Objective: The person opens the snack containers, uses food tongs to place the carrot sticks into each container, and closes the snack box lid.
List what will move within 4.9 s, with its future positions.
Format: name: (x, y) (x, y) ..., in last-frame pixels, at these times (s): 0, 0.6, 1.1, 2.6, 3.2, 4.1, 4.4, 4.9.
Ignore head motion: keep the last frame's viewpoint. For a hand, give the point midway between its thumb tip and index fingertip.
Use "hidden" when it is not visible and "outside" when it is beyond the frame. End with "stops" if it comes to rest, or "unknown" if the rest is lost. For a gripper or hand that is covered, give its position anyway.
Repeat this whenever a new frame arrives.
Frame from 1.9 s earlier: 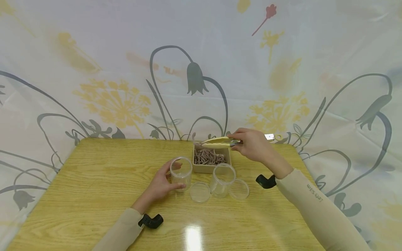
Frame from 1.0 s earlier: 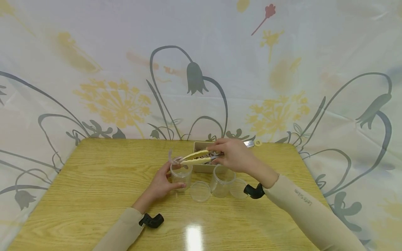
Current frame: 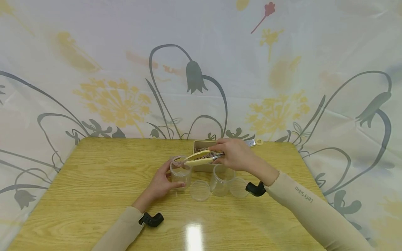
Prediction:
yellow-tipped metal food tongs: (217, 153) (220, 153) (227, 149) (234, 151) (234, 151) (240, 145) (241, 143) (238, 142)
bunch of purplish snack sticks: (180, 164) (182, 181) stops
bunch of purplish snack sticks: hidden hidden hidden hidden (205, 155) (207, 148) (207, 144) (203, 143)
right hand: (213, 157) (215, 156) (223, 151) (232, 152) (229, 154) (235, 146) stops

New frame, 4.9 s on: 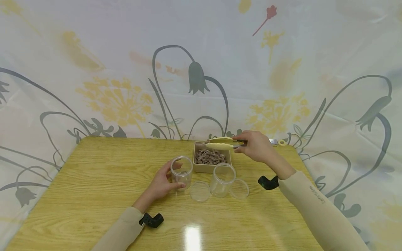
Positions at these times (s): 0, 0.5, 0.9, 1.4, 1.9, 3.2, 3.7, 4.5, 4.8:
yellow-tipped metal food tongs: (239, 144) (230, 148) (224, 151) (218, 153) (213, 152) (202, 148) stops
bunch of purplish snack sticks: (203, 144) (193, 150) (187, 158) (181, 159) (177, 162) (177, 165) (177, 166) hidden hidden
right hand: (234, 145) (226, 149) (220, 154) (213, 156) (209, 156) (203, 154) (205, 152) (195, 150) (197, 154)

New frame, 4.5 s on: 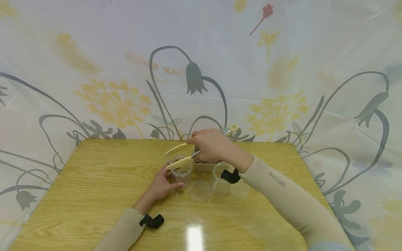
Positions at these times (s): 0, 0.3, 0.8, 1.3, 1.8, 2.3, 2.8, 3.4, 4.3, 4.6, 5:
yellow-tipped metal food tongs: (198, 148) (200, 149) (213, 147) (229, 145) (226, 149) (226, 149) (232, 147) (237, 144) (223, 148) (217, 147) (211, 147)
bunch of purplish snack sticks: hidden hidden hidden hidden hidden (199, 157) (202, 153) (206, 150) (191, 164) (186, 165) (182, 169)
right hand: (194, 150) (197, 154) (210, 151) (225, 148) (224, 151) (224, 152) (228, 149) (234, 147) (220, 152) (214, 151) (210, 150)

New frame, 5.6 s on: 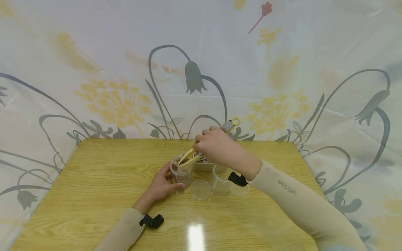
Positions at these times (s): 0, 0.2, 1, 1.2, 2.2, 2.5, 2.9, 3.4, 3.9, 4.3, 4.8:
yellow-tipped metal food tongs: (204, 146) (201, 149) (201, 149) (203, 149) (234, 142) (237, 147) (236, 148) (235, 149) (237, 145) (239, 141) (240, 135)
bunch of purplish snack sticks: hidden hidden hidden hidden hidden hidden hidden (209, 157) (209, 151) (209, 145) (207, 138)
right hand: (201, 149) (198, 153) (200, 151) (202, 150) (230, 146) (234, 150) (233, 154) (233, 151) (234, 148) (235, 144) (235, 138)

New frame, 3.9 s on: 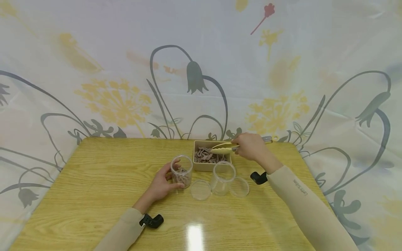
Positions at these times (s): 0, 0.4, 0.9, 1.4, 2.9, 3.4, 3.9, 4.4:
yellow-tipped metal food tongs: (237, 145) (240, 141) (240, 135) (227, 137) (208, 152) (210, 151) (224, 144) (230, 147)
bunch of purplish snack sticks: (210, 151) (209, 145) (208, 138) (193, 141) (177, 167) hidden hidden hidden
right hand: (234, 148) (235, 144) (236, 138) (224, 138) (206, 156) (207, 154) (220, 145) (227, 149)

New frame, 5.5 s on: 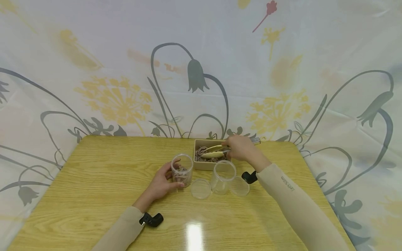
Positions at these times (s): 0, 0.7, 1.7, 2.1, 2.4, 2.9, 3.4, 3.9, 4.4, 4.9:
yellow-tipped metal food tongs: (227, 149) (233, 144) (234, 135) (234, 138) (234, 139) (228, 136) (215, 142) (210, 150) stops
bunch of purplish snack sticks: (201, 155) (203, 149) (202, 136) (202, 141) (203, 142) (193, 140) (176, 149) (174, 159) (175, 161) (176, 164)
right hand: (226, 150) (230, 147) (231, 136) (230, 140) (230, 141) (224, 138) (211, 145) (206, 153) stops

